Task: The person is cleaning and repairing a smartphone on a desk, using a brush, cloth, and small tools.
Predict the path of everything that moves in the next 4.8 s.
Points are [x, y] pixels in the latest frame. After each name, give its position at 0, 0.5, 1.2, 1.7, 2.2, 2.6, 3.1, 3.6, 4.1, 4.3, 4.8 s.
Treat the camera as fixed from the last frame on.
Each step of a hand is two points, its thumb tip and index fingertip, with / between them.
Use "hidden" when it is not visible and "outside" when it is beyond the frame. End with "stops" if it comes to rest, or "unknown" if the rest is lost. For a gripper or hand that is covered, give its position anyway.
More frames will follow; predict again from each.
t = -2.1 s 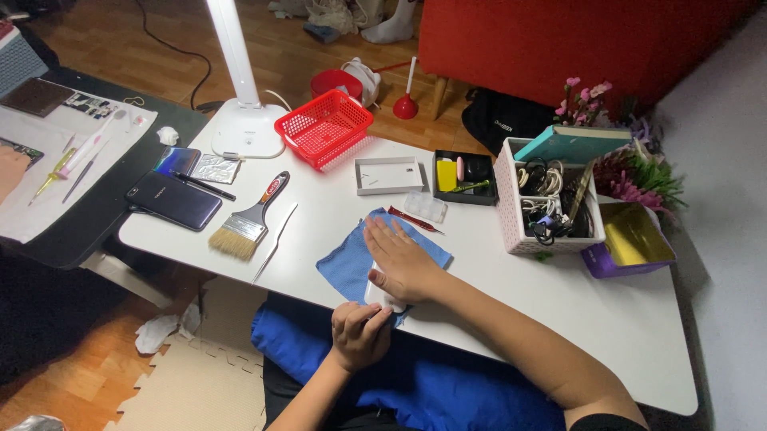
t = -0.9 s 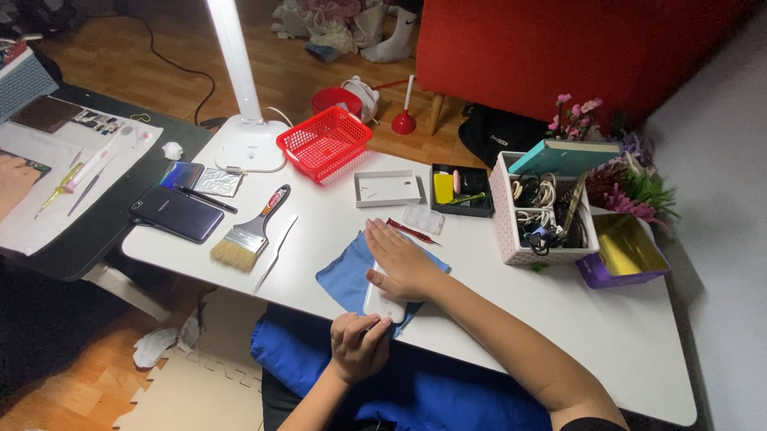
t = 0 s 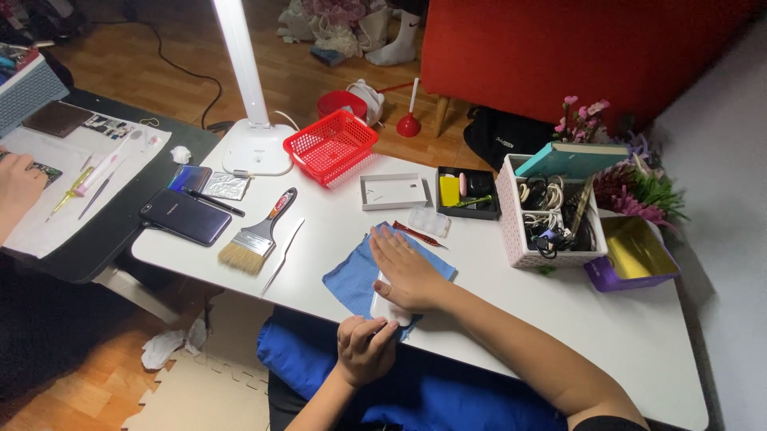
white smartphone: [389, 302] [394, 290] [399, 278] [399, 279] [400, 280] [401, 281] [402, 277] [402, 279] [399, 284] [399, 285] [399, 273]
white cleaning wipe: hidden hidden hidden [389, 327] [389, 321] [395, 321] [401, 320] [403, 292] [407, 255] [407, 251] [420, 239]
left hand: [390, 328]/[393, 321] [390, 332]/[393, 324] [384, 338]/[383, 338] [386, 339]/[385, 328] [380, 331]/[384, 312] [388, 327]/[394, 316] [381, 314]/[390, 313] [384, 294]/[394, 289] [397, 257]/[400, 260] [399, 248]/[401, 253] [415, 309]/[408, 276]
right hand: [371, 283]/[370, 239] [360, 293]/[360, 244] [373, 345]/[358, 291] [390, 325]/[385, 312] [397, 330]/[388, 313] [401, 337]/[399, 318] [414, 317]/[410, 317] [412, 292]/[414, 295] [413, 257]/[417, 261] [416, 252]/[417, 256] [431, 246]/[433, 248]

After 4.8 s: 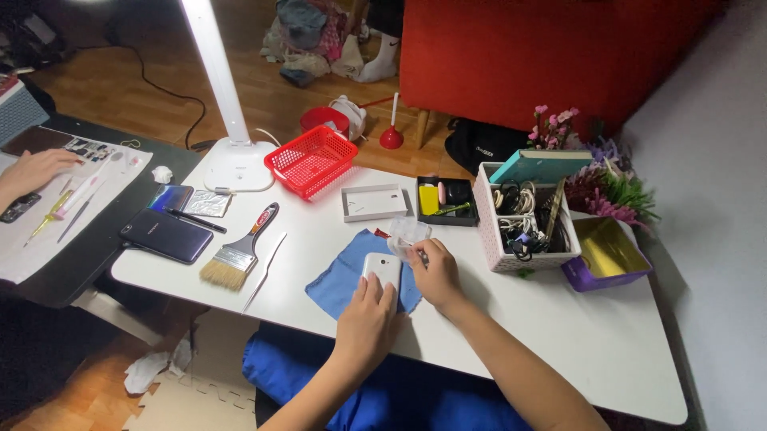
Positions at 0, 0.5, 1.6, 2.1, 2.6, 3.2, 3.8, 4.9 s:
white smartphone: [380, 280] [379, 284] [346, 272] [374, 284] [373, 275] [366, 287] [367, 285] [357, 287]
white cleaning wipe: [400, 245] [396, 250] [393, 257] [385, 264] [384, 289] [352, 217] [300, 165] [300, 165]
wide paintbrush with black handle: [241, 249] [241, 249] [241, 249] [241, 249] [241, 249] [241, 249] [255, 258] [412, 299]
left hand: [396, 315]/[389, 283] [389, 326]/[385, 286] [345, 288]/[337, 266] [388, 304]/[361, 264] [379, 302]/[375, 279] [342, 233]/[341, 219] [265, 261]/[249, 260] [409, 312]/[401, 275]
right hand: [411, 252]/[413, 253] [410, 253]/[413, 253] [405, 261]/[407, 260] [394, 274]/[387, 261] [385, 292]/[382, 281] [395, 264]/[392, 257] [389, 271]/[386, 262] [395, 284]/[379, 264]

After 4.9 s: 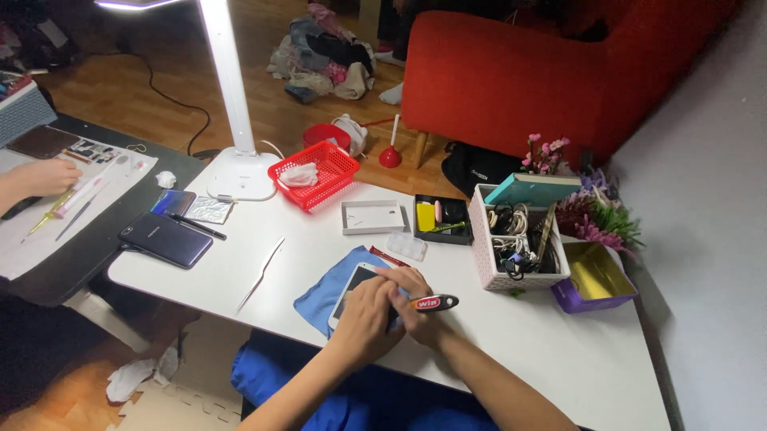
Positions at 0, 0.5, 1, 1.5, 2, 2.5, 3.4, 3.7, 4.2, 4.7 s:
white smartphone: [354, 293] [359, 287] [359, 308] [362, 305] [373, 286] [372, 292] [370, 296] [362, 304] stops
wide paintbrush with black handle: [407, 306] [393, 282] [365, 272] [376, 257] [340, 301] [366, 291] [365, 293] [364, 287] [372, 284] [374, 276]
left hand: [403, 321]/[397, 283] [367, 321]/[359, 309] [357, 324]/[357, 310] [356, 325]/[357, 310] [355, 323]/[355, 317] [358, 328]/[354, 321] stops
right hand: [391, 292]/[376, 272] [383, 261]/[371, 253] [351, 246]/[351, 282] [355, 238]/[365, 267] [322, 309]/[342, 308] [347, 266]/[346, 308] [340, 270]/[349, 303] [342, 267]/[354, 292] [359, 250]/[359, 271] [362, 243]/[357, 267]

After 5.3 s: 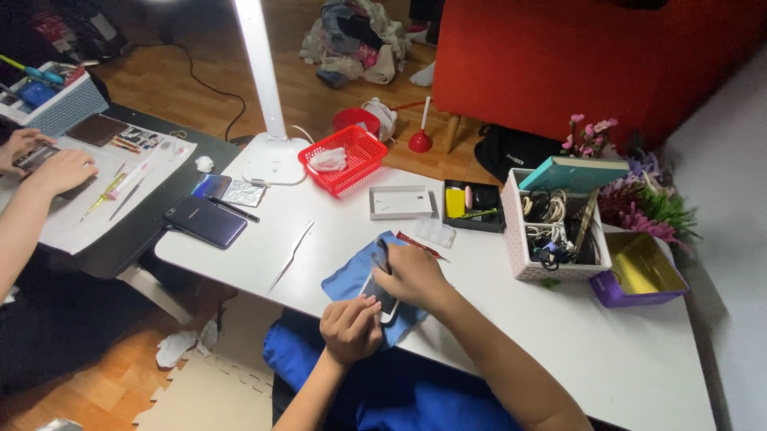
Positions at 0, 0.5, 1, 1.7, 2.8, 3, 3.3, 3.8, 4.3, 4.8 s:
white smartphone: [380, 293] [385, 278] [381, 281] [382, 286] [355, 258] [369, 260] [384, 275] [393, 270] [374, 286] [372, 289]
wide paintbrush with black handle: [383, 263] [399, 250] [389, 269] [375, 276] [426, 234] [446, 222] [419, 232] [371, 281] [380, 271] [383, 260]
left hand: [376, 315]/[377, 304] [380, 332]/[379, 305] [382, 331]/[375, 307] [385, 336]/[381, 307] [346, 262]/[341, 263] [356, 266]/[354, 266] [365, 277]/[359, 273] [364, 316]/[358, 311] [364, 316]/[362, 303] [364, 316]/[362, 310]
right hand: [377, 269]/[391, 270] [395, 250]/[396, 245] [379, 274]/[377, 265] [398, 261]/[385, 250] [422, 228]/[423, 245] [434, 218]/[428, 232] [402, 236]/[405, 242] [361, 298]/[353, 279] [393, 265]/[378, 248] [399, 260]/[387, 243]

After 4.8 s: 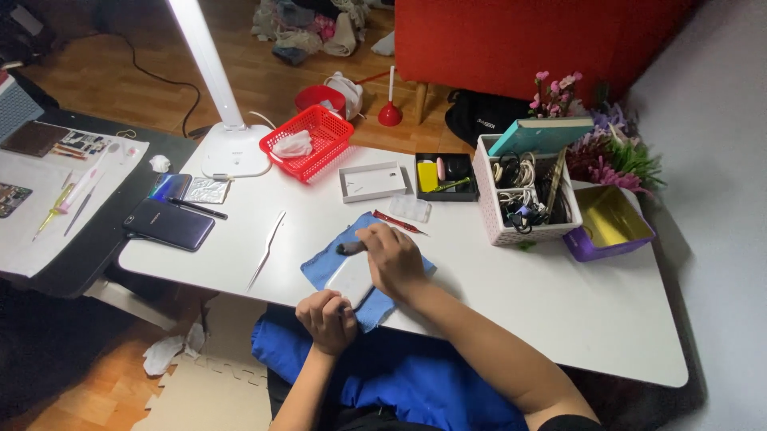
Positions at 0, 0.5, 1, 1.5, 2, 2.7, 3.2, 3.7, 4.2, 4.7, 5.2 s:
right hand: [376, 246]/[361, 230] [373, 243]/[361, 230] [374, 244]/[361, 233] [363, 242]/[356, 229] [352, 252]/[348, 238] [365, 241]/[359, 233] [368, 244]/[360, 231] [367, 244]/[364, 227] [347, 265]/[340, 252] [345, 272]/[335, 255] [349, 262]/[341, 245]

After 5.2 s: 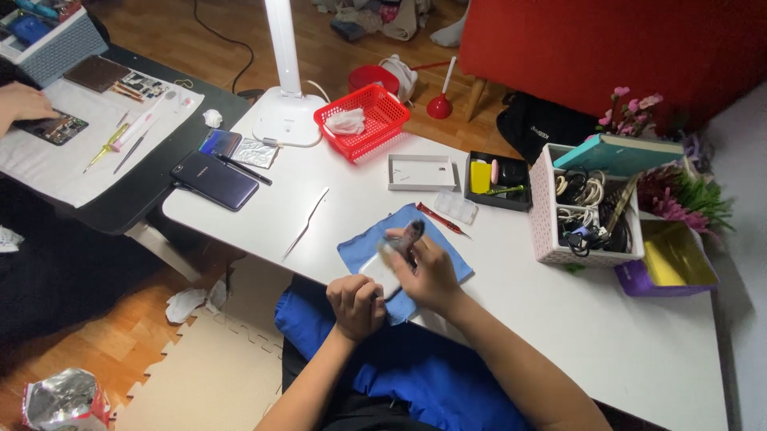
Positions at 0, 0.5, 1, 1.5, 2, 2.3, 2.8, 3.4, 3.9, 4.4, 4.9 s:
white smartphone: [387, 268] [386, 270] [385, 270] [380, 263] [381, 266] [401, 251] [391, 262] [392, 261] [392, 260] [400, 252] [401, 253]
wide paintbrush with black handle: [401, 243] [402, 251] [409, 245] [406, 250] [407, 245] [374, 271] [293, 218] [285, 179] stops
pink and white toothbrush: [135, 129] [135, 129] [135, 129] [135, 129] [135, 129] [135, 129] [135, 129] [146, 170] [423, 301] [362, 236] [413, 207]
left hand: [386, 301]/[379, 289] [383, 303]/[378, 290] [383, 302]/[379, 289] [380, 303]/[377, 288] [379, 300]/[372, 284] [386, 299]/[380, 285] [300, 241]/[296, 233] [165, 159]/[157, 162] [435, 319]/[427, 345] [360, 225]/[374, 229] [404, 282]/[389, 245]
right hand: [394, 253]/[389, 234] [394, 255]/[390, 243] [400, 244]/[396, 246] [399, 244]/[399, 243] [395, 244]/[396, 239] [376, 284]/[359, 264] [378, 269]/[371, 239] [375, 277]/[368, 256] [376, 270]/[369, 263] [378, 267]/[372, 255] [413, 226]/[412, 215]

